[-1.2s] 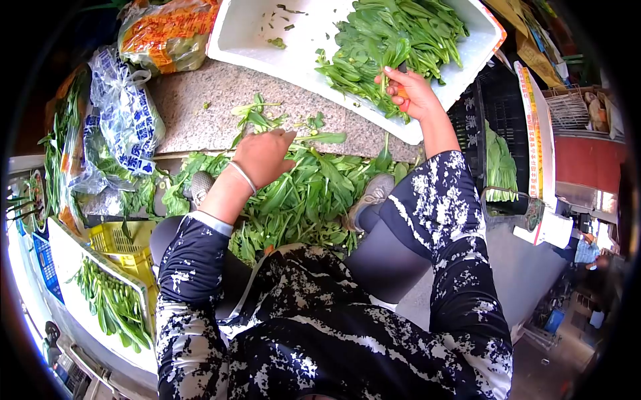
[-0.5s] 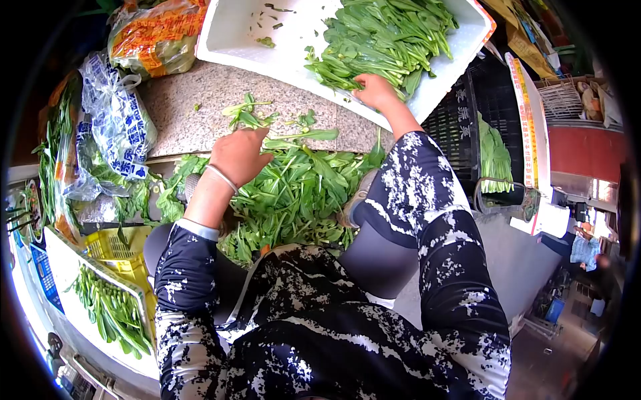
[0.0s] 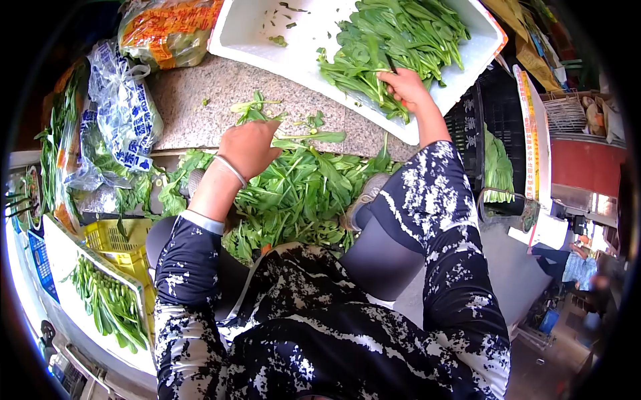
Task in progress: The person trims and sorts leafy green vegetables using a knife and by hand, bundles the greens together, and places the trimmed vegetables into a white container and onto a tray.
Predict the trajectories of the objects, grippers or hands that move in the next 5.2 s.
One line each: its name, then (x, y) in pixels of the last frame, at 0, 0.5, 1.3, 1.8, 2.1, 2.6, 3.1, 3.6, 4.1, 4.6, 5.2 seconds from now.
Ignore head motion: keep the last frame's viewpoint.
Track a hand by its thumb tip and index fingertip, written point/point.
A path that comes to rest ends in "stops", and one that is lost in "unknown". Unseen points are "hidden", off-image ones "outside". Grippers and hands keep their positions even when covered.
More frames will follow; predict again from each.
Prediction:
small knife with orange handle: (394, 69) (391, 86) (335, 92) (331, 141) (318, 149) (321, 132) (303, 151) (288, 168) (300, 166) (291, 155) (236, 80)
leafy green vegetable stalk: (369, 80) (357, 79) (278, 105) (261, 103) (266, 108) (266, 119) (264, 146) (250, 156) (232, 155) (218, 171) (199, 195)
left hand: (277, 150)/(274, 126) (291, 150)/(283, 135) (293, 122)/(297, 122) (280, 113)/(285, 109) (282, 116)/(286, 113) (282, 123)/(286, 120) (286, 165)/(284, 155) (269, 173)/(266, 161) (256, 167)/(251, 159) (263, 174)/(250, 162) (231, 182)/(232, 168)
right hand: (376, 79)/(380, 82) (376, 72)/(379, 78) (315, 97)/(318, 102) (334, 117)/(311, 123) (323, 130)/(302, 130) (318, 130)/(316, 119) (293, 166)/(297, 165) (278, 177)/(284, 177) (286, 173)/(288, 171) (275, 167)/(276, 167) (230, 87)/(239, 82)

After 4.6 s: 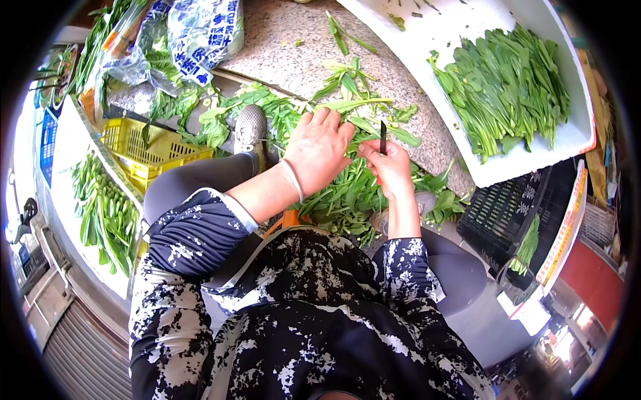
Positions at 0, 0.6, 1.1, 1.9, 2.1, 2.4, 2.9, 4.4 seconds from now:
small knife with orange handle: (383, 144) (342, 38) (366, 69) (441, 185) (450, 192) (443, 173) (444, 169) hidden
leafy green vegetable stalk: (304, 124) (278, 142) (312, 131) (387, 137) (399, 144) (405, 152) (406, 161) (397, 136)
slender green vegetable sprig: (338, 34) (331, 26) (337, 66) (423, 142) (439, 154) (443, 168) (436, 179) (448, 161)
left hand: (353, 151)/(345, 132) (322, 145)/(329, 130) (324, 80)/(333, 85) (418, 145)/(413, 143) (422, 160)/(419, 153) (422, 170)/(416, 163) (423, 179)/(417, 177) (410, 158)/(409, 140)
right hand: (361, 147)/(360, 147) (333, 41)/(344, 41) (350, 77)/(354, 77) (438, 179)/(433, 170) (454, 171)/(442, 153) (447, 177)/(436, 159) (445, 174)/(429, 162) (439, 170)/(441, 173)

